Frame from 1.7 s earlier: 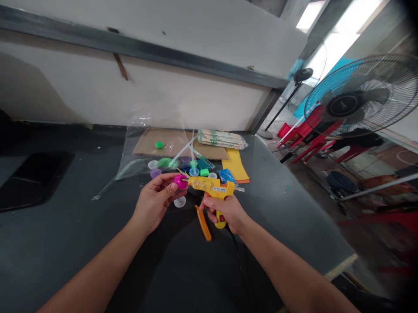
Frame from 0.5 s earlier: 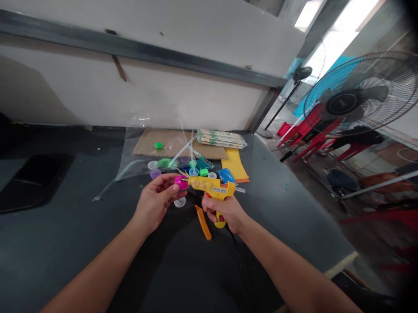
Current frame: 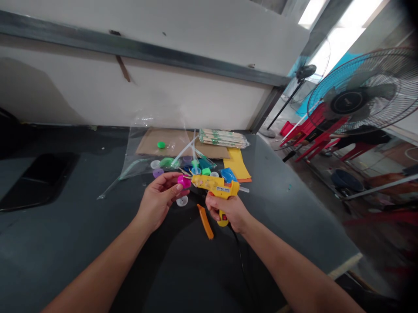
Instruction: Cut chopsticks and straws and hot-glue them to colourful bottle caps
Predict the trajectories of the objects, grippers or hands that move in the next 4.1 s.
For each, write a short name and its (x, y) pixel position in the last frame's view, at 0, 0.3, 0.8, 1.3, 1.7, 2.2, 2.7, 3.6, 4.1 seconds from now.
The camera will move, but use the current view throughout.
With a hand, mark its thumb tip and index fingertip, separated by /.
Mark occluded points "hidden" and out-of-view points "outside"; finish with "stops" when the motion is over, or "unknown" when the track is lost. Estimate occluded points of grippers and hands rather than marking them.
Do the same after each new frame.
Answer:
magenta bottle cap: (184, 182) (184, 182) (184, 181) (184, 181) (183, 181) (182, 180) (180, 178) (182, 179) (178, 176)
left hand: (184, 184)/(181, 176) (183, 184)/(181, 176) (184, 184)/(181, 176) (183, 184)/(180, 176) (183, 183)/(181, 176) (181, 183)/(179, 175) (180, 181)/(177, 174) (180, 182)/(178, 175) (177, 180)/(174, 172)

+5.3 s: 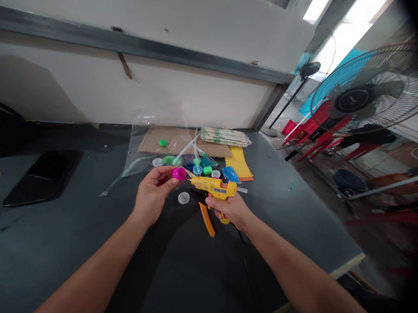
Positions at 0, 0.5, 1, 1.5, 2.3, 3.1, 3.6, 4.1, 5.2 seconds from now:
magenta bottle cap: (179, 174) (180, 175) (180, 175) (181, 176) (186, 182) stops
left hand: (180, 179)/(175, 169) (180, 179)/(176, 170) (180, 178)/(177, 170) (179, 177)/(179, 172) (184, 180)/(185, 176) stops

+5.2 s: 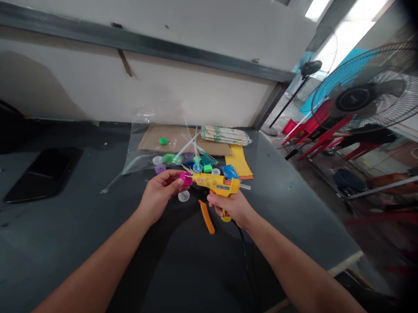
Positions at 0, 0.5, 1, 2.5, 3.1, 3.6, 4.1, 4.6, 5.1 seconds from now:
yellow hot glue gun: (217, 183) (216, 185) (216, 186) (216, 184) (226, 178) (218, 182) stops
magenta bottle cap: (186, 179) (184, 177) (181, 173) (180, 173) (179, 174) (181, 178) (183, 180) stops
left hand: (185, 179)/(185, 174) (184, 178)/(182, 172) (180, 176)/(179, 170) (179, 175)/(178, 168) (178, 175)/(178, 170) (177, 177)/(179, 173) (181, 179)/(183, 173) stops
right hand: (207, 197)/(211, 198) (206, 199)/(210, 200) (205, 199)/(209, 201) (206, 197)/(210, 198) (229, 191)/(228, 197) (213, 193)/(212, 199) (207, 193)/(207, 197) stops

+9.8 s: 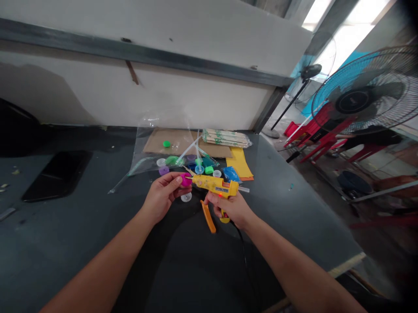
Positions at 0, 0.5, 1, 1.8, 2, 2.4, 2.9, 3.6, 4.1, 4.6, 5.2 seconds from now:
yellow hot glue gun: (216, 185) (215, 186) (215, 186) (217, 184) (222, 179) (229, 173) (229, 176) (219, 183) (218, 185) (218, 187) (218, 191)
magenta bottle cap: (185, 180) (181, 176) (181, 176) (181, 177) (176, 174) (177, 181) (181, 186) stops
left hand: (184, 178)/(186, 176) (180, 176)/(180, 172) (180, 176)/(180, 172) (179, 176)/(180, 172) (173, 173)/(174, 170) (176, 174)/(179, 179) (171, 174)/(170, 179) (225, 213)/(221, 208) (223, 213)/(218, 208) (219, 215)/(217, 215) (230, 226)/(230, 232)
right hand: (206, 196)/(208, 201) (206, 196)/(209, 201) (206, 196)/(209, 201) (207, 193)/(210, 198) (219, 186)/(217, 194) (231, 176)/(224, 184) (232, 180)/(222, 187) (218, 190)/(210, 195) (208, 201)/(206, 202) (207, 203)/(210, 204) (207, 201)/(218, 199)

